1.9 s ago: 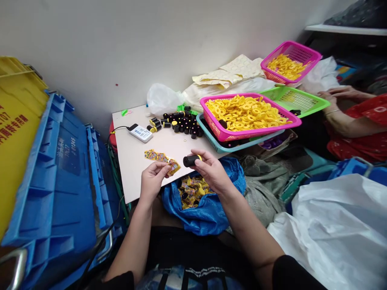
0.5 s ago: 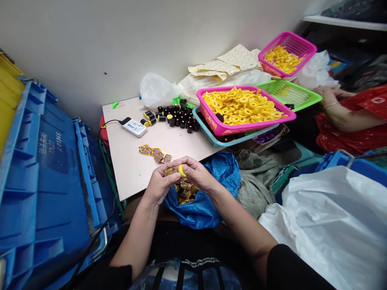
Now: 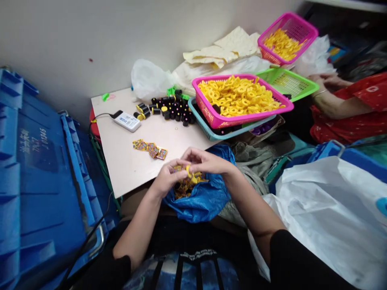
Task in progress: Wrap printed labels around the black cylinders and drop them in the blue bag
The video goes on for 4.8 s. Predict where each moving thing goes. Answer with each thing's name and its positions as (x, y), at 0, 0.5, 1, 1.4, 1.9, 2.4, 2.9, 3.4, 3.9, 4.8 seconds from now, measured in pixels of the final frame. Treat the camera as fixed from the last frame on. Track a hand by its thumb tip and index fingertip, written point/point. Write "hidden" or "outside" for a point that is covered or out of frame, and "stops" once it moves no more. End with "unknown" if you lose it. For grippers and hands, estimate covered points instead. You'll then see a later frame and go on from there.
black cylinder with yellow cap: (165, 112) (159, 111) (151, 112) (174, 137) (180, 149) (171, 155) (171, 169) (181, 168) (181, 163) (180, 155)
yellow printed label: hidden hidden hidden (134, 155) (102, 152) (115, 153) (154, 156) (166, 159) (169, 160) (169, 161)
left hand: (191, 174)/(191, 166) (154, 158)/(155, 150) (145, 161)/(152, 157) (140, 153)/(140, 153) (136, 160)/(135, 156) (115, 155)/(118, 153) (153, 157)/(149, 152) (165, 158)/(160, 157) (172, 165)/(167, 152) (164, 158)/(167, 159)
right hand: (191, 172)/(184, 164) (159, 110)/(161, 106) (156, 117)/(158, 112) (176, 137)/(180, 133) (181, 148)/(186, 144) (175, 154)/(179, 150) (166, 155)/(163, 157) (169, 156)/(171, 162) (172, 161)/(176, 164) (187, 157)/(188, 143)

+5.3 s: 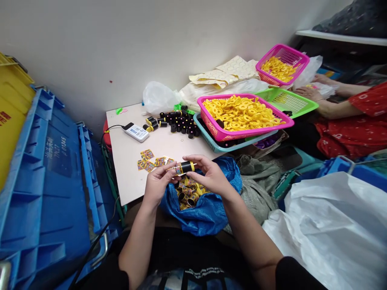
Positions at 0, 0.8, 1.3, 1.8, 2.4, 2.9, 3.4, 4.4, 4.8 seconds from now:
black cylinder with yellow cap: (187, 167) (188, 176) (191, 189) hidden hidden hidden hidden hidden hidden
yellow printed label: (178, 169) (182, 176) (187, 190) hidden hidden hidden hidden hidden hidden
black cylinder with yellow cap: (148, 128) (148, 128) (148, 128) (148, 128) (162, 141) (184, 161) (182, 173) hidden hidden
yellow printed label: hidden (142, 165) (142, 165) (139, 165) (144, 159) (172, 166) (183, 174) hidden hidden
left hand: (178, 170)/(176, 162) (191, 181)/(187, 171) (197, 195)/(193, 183) (143, 168)/(143, 167) (144, 159)/(143, 158) (170, 164)/(170, 160) (191, 178)/(184, 166) (146, 168)/(145, 166) (145, 166)/(144, 162)
right hand: (187, 174)/(183, 159) (194, 169)/(186, 167) (193, 182)/(188, 176) (155, 129)/(151, 127) (161, 140)/(159, 137) (184, 167)/(181, 157) (190, 166)/(176, 158) (168, 150)/(164, 147) (144, 127)/(148, 123)

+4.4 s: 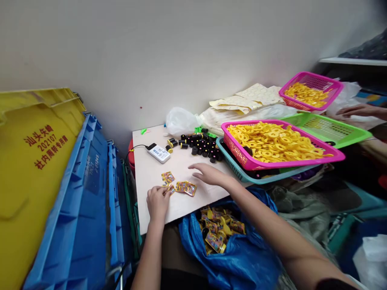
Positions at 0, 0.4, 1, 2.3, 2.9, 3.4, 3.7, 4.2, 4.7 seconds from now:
black cylinder with yellow cap: (171, 144) (170, 144) (210, 185) (217, 197) (225, 201) (224, 214) (230, 214) (242, 213) hidden
yellow printed label: (169, 188) (165, 185) (166, 184) (193, 192) (202, 195) (204, 208) (210, 207) (236, 213) hidden
yellow printed label: hidden hidden hidden hidden hidden (174, 198) (174, 198) (165, 192) (160, 189)
left hand: (168, 191)/(168, 188) (168, 189)/(167, 184) (161, 184)/(161, 181) (189, 194)/(187, 192) (200, 196)/(194, 190) (219, 216)/(208, 199) (221, 214)/(211, 199) (176, 192)/(175, 189) (158, 192)/(159, 187)
right hand: (194, 174)/(189, 170) (168, 148)/(171, 144) (208, 185)/(206, 182) (210, 200)/(207, 185) (212, 205)/(211, 190) (222, 202)/(206, 198) (228, 201)/(212, 198) (234, 213)/(229, 201) (184, 145)/(182, 143)

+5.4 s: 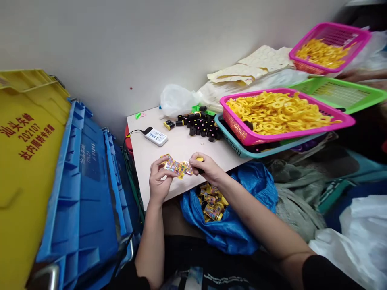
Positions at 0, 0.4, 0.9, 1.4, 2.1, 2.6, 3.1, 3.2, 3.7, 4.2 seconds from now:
black cylinder with yellow cap: (198, 163) (204, 160) (213, 158) (215, 171) (223, 168) (217, 174) (214, 173) (211, 176) (208, 185) (215, 189)
yellow printed label: (172, 166) (175, 166) (184, 167) (192, 170) (199, 175) (197, 175) (197, 178) (197, 177) (202, 187) (208, 190)
left hand: (173, 172)/(176, 177) (177, 171)/(180, 169) (187, 166)/(182, 161) (199, 175)/(187, 163) (197, 175)/(193, 168) (195, 175)/(192, 170) (195, 175)/(195, 172) (196, 175)/(195, 170) (216, 192)/(207, 177) (219, 197)/(211, 182)
right hand: (188, 162)/(193, 162) (193, 163)/(198, 162) (199, 163)/(201, 160) (200, 172)/(208, 170) (230, 170)/(225, 159) (220, 179)/(217, 165) (216, 180)/(214, 168) (212, 184)/(213, 170) (220, 179)/(206, 176) (224, 182)/(212, 183)

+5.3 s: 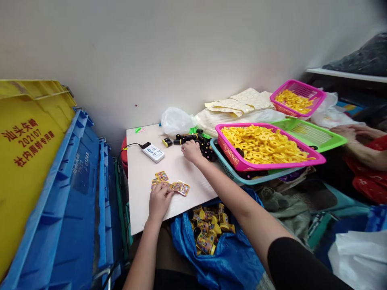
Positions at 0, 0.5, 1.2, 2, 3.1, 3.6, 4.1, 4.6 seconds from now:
black cylinder with yellow cap: (178, 142) (177, 141) (207, 197) (211, 201) (210, 202) (211, 205) (209, 214) (214, 216)
yellow printed label: (164, 186) (165, 187) (178, 187) (189, 201) (195, 204) (200, 206) (201, 212) (206, 214)
left hand: (172, 191)/(173, 192) (162, 187)/(161, 184) (185, 191)/(175, 179) (199, 213)/(191, 186) (197, 202)/(197, 194) (199, 201)/(200, 194) (213, 221)/(206, 205) (221, 225)/(212, 208)
right hand: (183, 150)/(182, 151) (178, 141)/(176, 140) (208, 185)/(204, 188) (197, 206)/(199, 209) (215, 205)/(205, 189) (212, 211)/(204, 193) (223, 206)/(192, 195) (221, 220)/(202, 199)

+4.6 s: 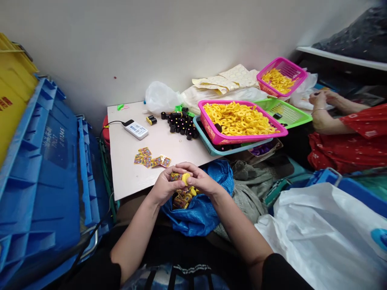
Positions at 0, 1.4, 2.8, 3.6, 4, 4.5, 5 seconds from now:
black cylinder with yellow cap: (152, 120) (152, 120) (152, 120) (152, 120) (169, 146) (197, 171) (201, 167)
yellow printed label: hidden hidden (154, 162) (150, 161) (158, 160) (171, 163) (184, 170)
blue woven bag: (197, 200) (229, 220) (212, 208) stops
left hand: (185, 182)/(182, 173) (169, 207)/(169, 202) (159, 169)/(163, 162) (144, 161)/(146, 159) (154, 158)/(148, 148) (168, 163)/(169, 167) (180, 169)/(182, 166)
right hand: (186, 179)/(175, 166) (311, 189)/(307, 181) (171, 143)/(175, 145) (153, 123)/(153, 119) (170, 147)/(171, 139) (198, 176)/(197, 164) (205, 168)/(201, 160)

